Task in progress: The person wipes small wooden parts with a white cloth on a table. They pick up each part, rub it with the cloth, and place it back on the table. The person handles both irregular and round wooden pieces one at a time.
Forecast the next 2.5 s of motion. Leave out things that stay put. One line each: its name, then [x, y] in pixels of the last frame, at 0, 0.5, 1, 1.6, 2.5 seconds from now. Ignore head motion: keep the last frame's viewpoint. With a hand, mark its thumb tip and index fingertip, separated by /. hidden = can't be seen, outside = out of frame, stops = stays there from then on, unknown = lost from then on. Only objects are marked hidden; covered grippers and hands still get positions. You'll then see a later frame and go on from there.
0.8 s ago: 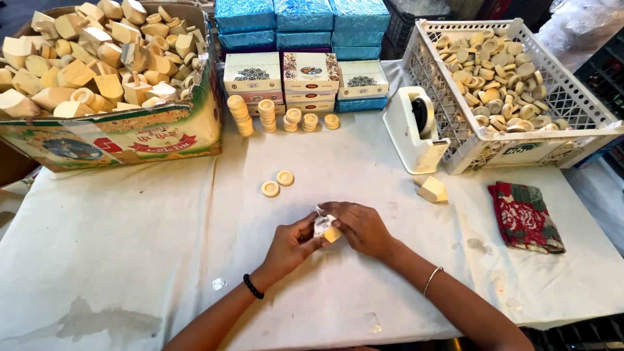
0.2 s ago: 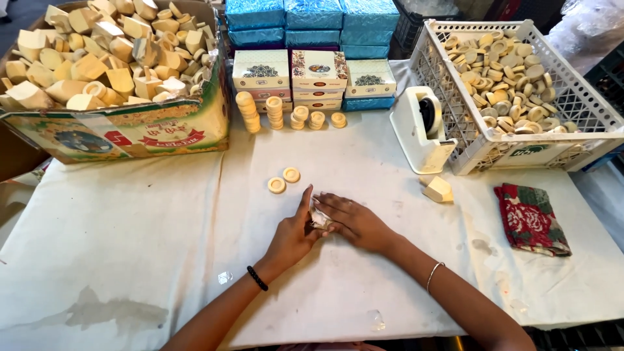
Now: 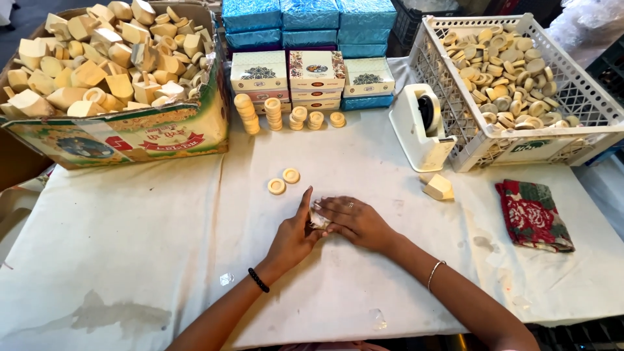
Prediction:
small white cloth: [319, 220] [327, 218] [322, 229] [334, 202] [323, 219]
left hand: [325, 234]/[307, 187] [318, 234]/[312, 187] [327, 237]/[309, 188] [327, 237]/[324, 206] [324, 236]/[324, 205]
right hand: [330, 230]/[318, 209] [341, 222]/[332, 217] [329, 226]/[322, 217] [340, 209]/[330, 198] [326, 228]/[333, 217]

